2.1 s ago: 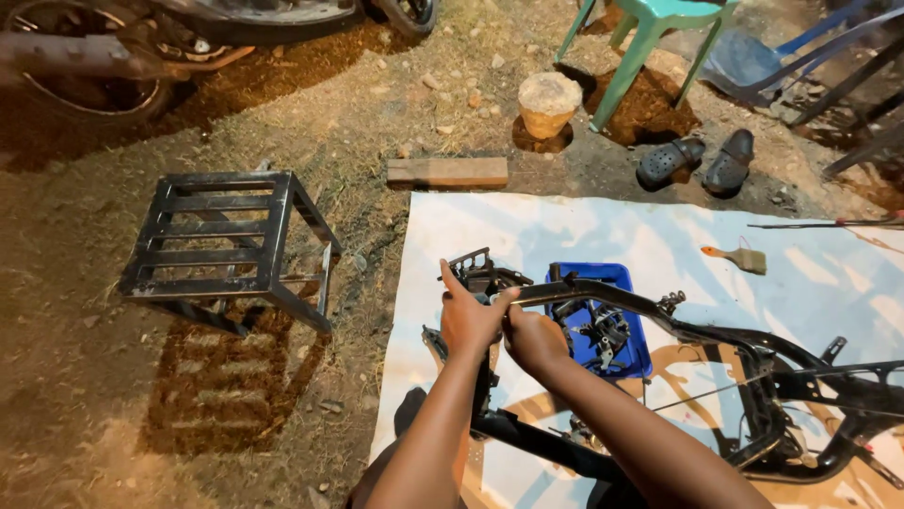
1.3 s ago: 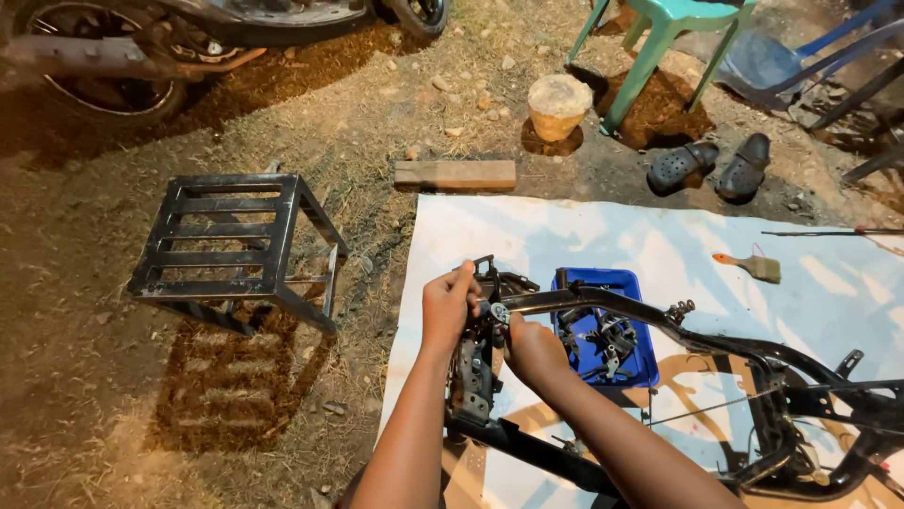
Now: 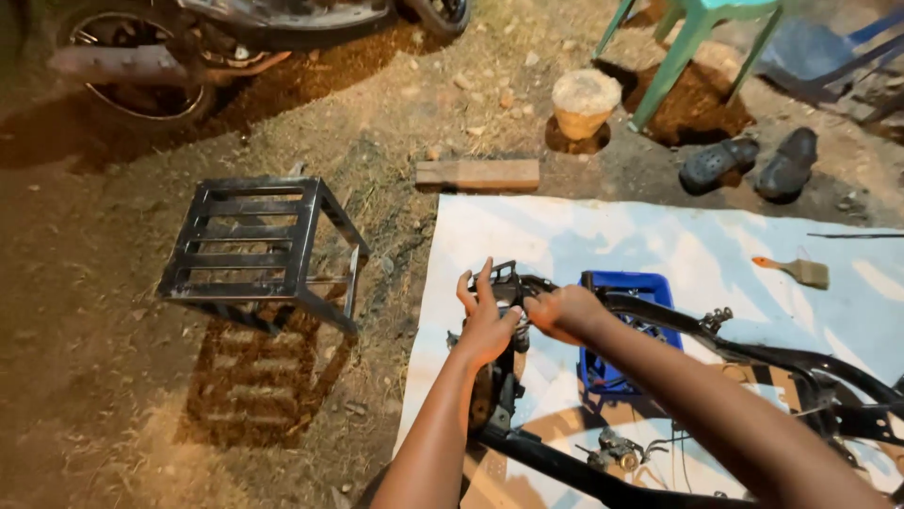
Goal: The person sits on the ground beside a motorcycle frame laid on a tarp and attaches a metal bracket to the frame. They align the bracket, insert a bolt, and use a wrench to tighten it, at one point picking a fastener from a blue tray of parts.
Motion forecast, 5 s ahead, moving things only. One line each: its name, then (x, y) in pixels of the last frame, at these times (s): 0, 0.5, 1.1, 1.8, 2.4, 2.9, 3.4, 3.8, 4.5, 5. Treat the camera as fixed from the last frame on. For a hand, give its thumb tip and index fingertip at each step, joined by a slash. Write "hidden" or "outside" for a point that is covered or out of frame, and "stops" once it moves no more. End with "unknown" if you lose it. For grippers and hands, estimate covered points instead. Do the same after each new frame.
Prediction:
left hand: (516, 311)/(485, 262) (512, 314)/(485, 258) (509, 311)/(486, 260) (514, 307)/(489, 258) (507, 309)/(489, 259) (509, 308)/(491, 257) (501, 343)/(494, 310) (495, 326)/(493, 298) (511, 333)/(495, 299) (494, 335)/(494, 298)
right hand: (537, 313)/(542, 312) (519, 348)/(530, 339) (547, 329)/(535, 317) (519, 346)/(515, 332) (532, 348)/(538, 322) (537, 339)/(530, 323) (544, 325)/(531, 310) (536, 341)/(536, 314) (543, 322)/(531, 317) (506, 350)/(532, 331)

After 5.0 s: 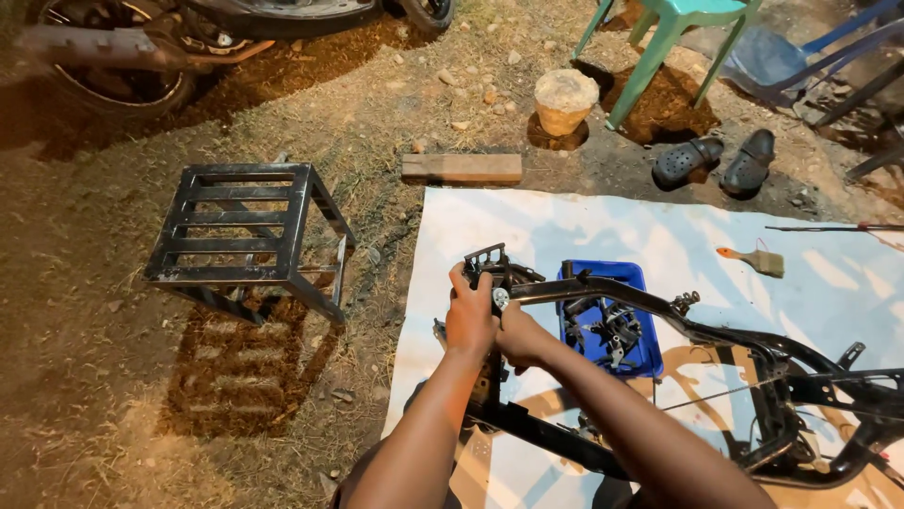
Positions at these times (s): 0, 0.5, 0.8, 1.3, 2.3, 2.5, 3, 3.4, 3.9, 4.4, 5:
left hand: (486, 314)/(487, 278) (498, 314)/(487, 276) (495, 310)/(486, 275) (491, 310)/(485, 276) (504, 308)/(486, 274) (502, 307)/(485, 274) (489, 307)/(488, 270) (503, 306)/(487, 270) (486, 311)/(486, 270) (496, 307)/(487, 271) (500, 309)/(488, 270)
right hand: (497, 329)/(520, 313) (533, 295)/(523, 288) (529, 313)/(525, 294) (530, 311)/(523, 298) (536, 296)/(521, 284) (532, 299)/(526, 289) (526, 315)/(526, 299) (532, 297)/(530, 290) (499, 317)/(511, 310) (531, 310)/(527, 294) (535, 304)/(527, 291)

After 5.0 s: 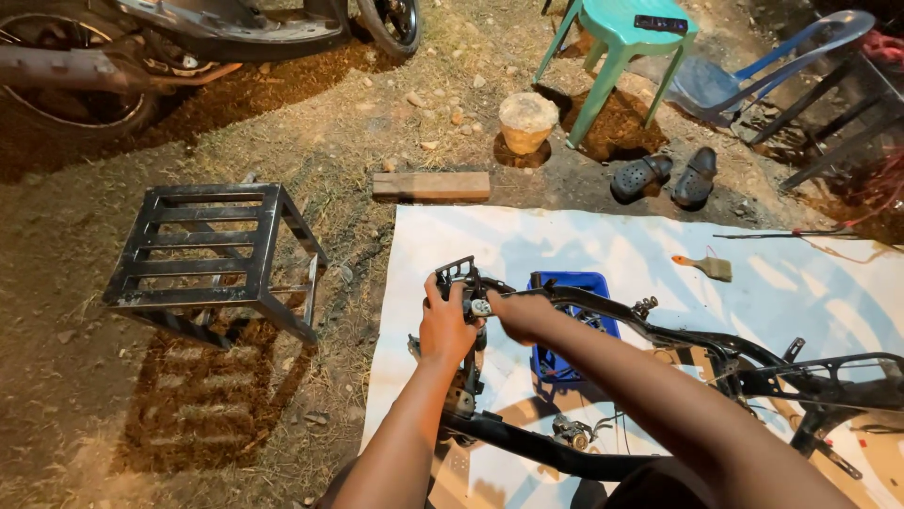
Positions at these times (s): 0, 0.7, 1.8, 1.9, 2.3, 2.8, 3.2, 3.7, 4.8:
right hand: (507, 318)/(499, 304) (478, 335)/(488, 322) (508, 316)/(502, 301) (505, 305)/(500, 295) (469, 338)/(473, 333) (504, 308)/(493, 292) (490, 342)/(479, 334) (501, 311)/(495, 294) (504, 306)/(493, 286)

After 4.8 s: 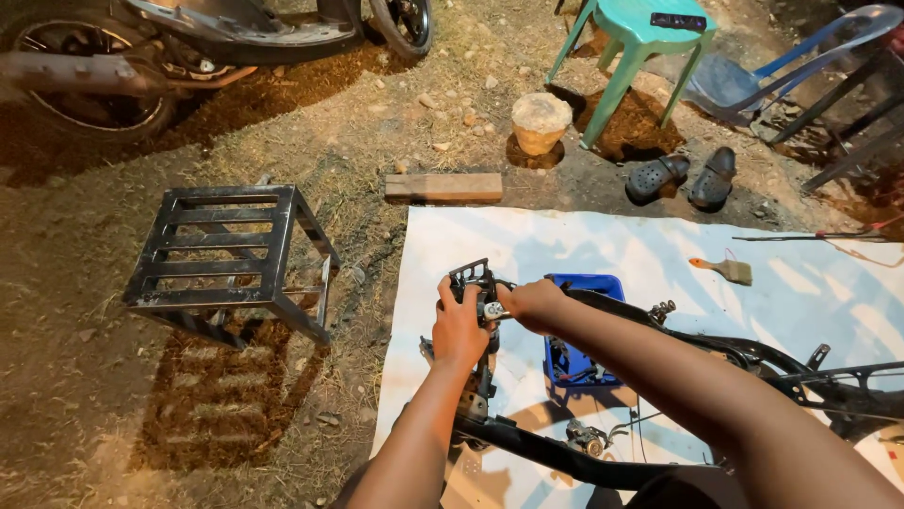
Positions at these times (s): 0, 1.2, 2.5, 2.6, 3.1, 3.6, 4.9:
left hand: (490, 327)/(476, 290) (479, 328)/(473, 287) (489, 327)/(473, 286) (490, 326)/(474, 286) (471, 326)/(472, 284) (490, 323)/(474, 287) (472, 329)/(469, 286)
right hand: (516, 309)/(505, 289) (501, 335)/(498, 328) (521, 318)/(514, 305) (515, 304)/(509, 292) (473, 333)/(485, 342) (512, 301)/(508, 290) (486, 339)/(495, 349)

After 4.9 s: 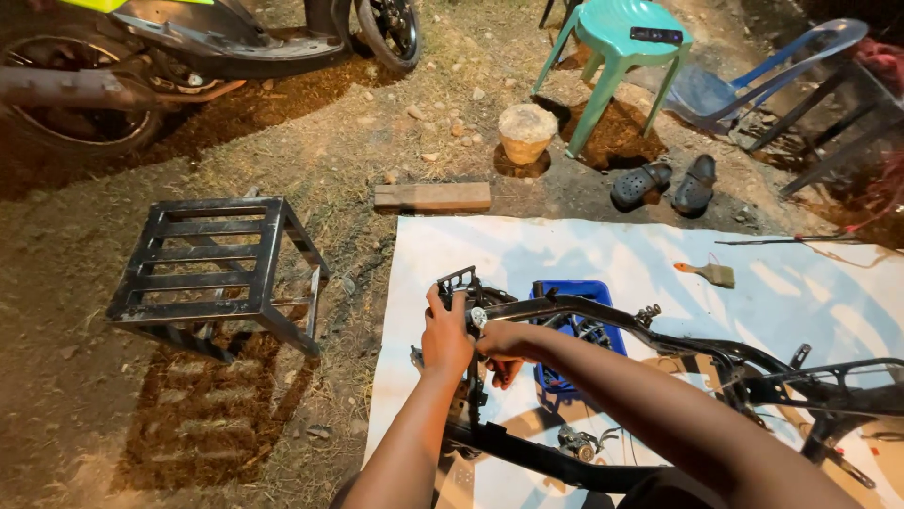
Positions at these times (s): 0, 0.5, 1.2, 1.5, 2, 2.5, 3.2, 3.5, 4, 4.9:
right hand: (478, 347)/(487, 357) (502, 312)/(498, 299) (514, 334)/(506, 317) (506, 317)/(500, 302) (489, 341)/(487, 343) (506, 322)/(504, 310) (505, 315)/(500, 301) (508, 330)/(503, 307) (507, 337)/(505, 320) (510, 327)/(504, 314)

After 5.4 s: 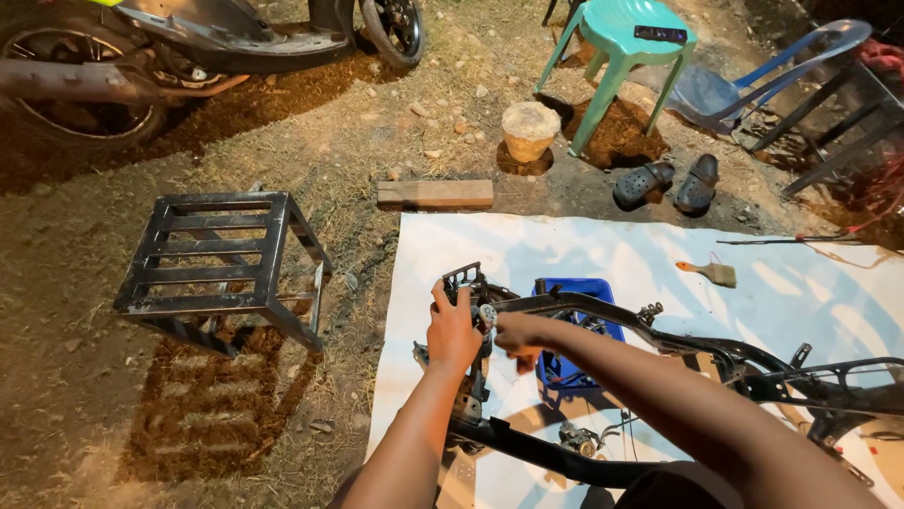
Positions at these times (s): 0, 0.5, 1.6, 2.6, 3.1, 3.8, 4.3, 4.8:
silver ratchet wrench: (489, 317) (488, 312) (492, 308) (511, 294) (484, 318) stops
left hand: (478, 328)/(464, 289) (486, 335)/(468, 292) (477, 331)/(467, 313) (487, 321)/(479, 313) stops
right hand: (503, 341)/(491, 336) (510, 319)/(507, 309) (487, 322)/(500, 305) (518, 284)/(512, 303) (497, 320)/(491, 309) stops

